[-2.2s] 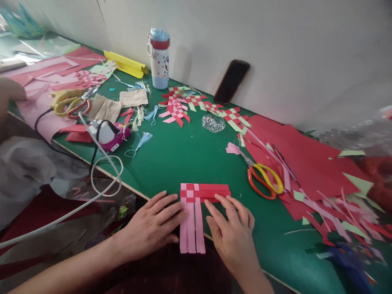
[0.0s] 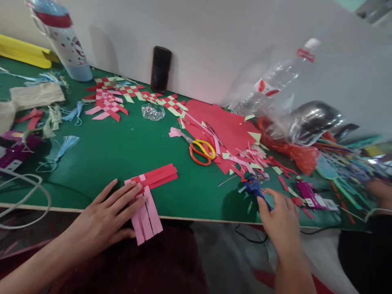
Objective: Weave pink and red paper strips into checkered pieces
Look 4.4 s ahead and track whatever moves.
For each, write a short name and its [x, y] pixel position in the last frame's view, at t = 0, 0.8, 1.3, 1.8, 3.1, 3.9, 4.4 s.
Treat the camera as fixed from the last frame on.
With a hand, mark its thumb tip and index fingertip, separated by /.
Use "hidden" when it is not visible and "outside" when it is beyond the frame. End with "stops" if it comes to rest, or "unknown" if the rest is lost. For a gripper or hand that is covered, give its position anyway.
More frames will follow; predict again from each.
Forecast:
pink and red woven paper piece: [143, 188] [149, 185] [150, 183] [162, 202] [150, 183] [151, 184] [151, 187]
blue hot glue gun: [255, 189] hidden hidden [218, 202] [226, 207] [204, 187] [189, 178]
small pink paper scrap: hidden hidden hidden [178, 181] [228, 180] stops
left hand: [139, 231]/[147, 199] [136, 210]/[143, 192] [146, 179]/[151, 170] [172, 174]/[174, 181] [150, 180]/[150, 175] [147, 176]/[147, 179] [143, 182]/[147, 185]

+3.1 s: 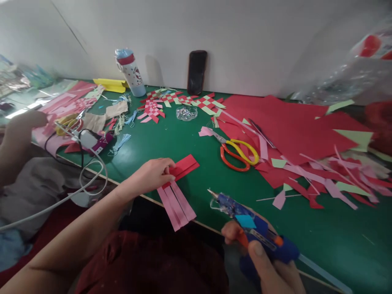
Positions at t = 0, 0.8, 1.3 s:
blue hot glue gun: [256, 228] [229, 196] [211, 181]
left hand: [172, 175]/[174, 172] [170, 171]/[170, 174] [165, 175]/[168, 179]
right hand: [250, 237]/[240, 235] [224, 201]/[218, 196] [208, 181]/[204, 192]

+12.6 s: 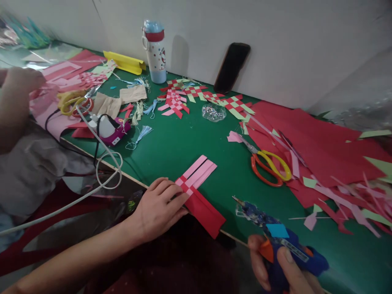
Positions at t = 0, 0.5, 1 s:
left hand: [186, 208]/[189, 196] [192, 202]/[191, 205] [188, 200]/[186, 205]

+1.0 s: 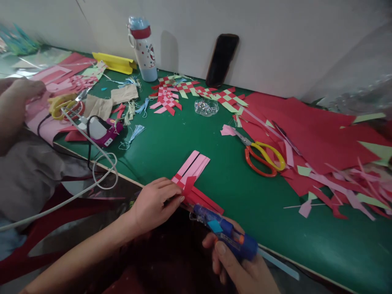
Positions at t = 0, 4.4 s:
pink and red woven paper piece: [187, 189] [180, 179]
left hand: [182, 195]/[180, 200] [173, 174]/[179, 178]

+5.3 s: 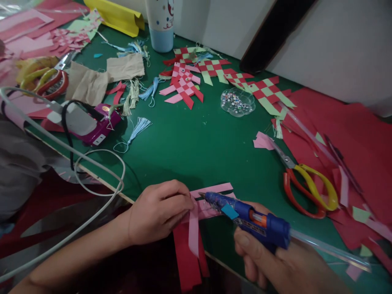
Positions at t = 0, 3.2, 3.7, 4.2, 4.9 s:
pink and red woven paper piece: [194, 212] [194, 222] [202, 220] [190, 217] [190, 212]
blue hot glue gun: [246, 219] outside hidden outside outside
left hand: [185, 203]/[193, 209] [205, 255]/[210, 203] [213, 222]/[215, 198] [167, 226]/[181, 205] [176, 247]/[184, 209]

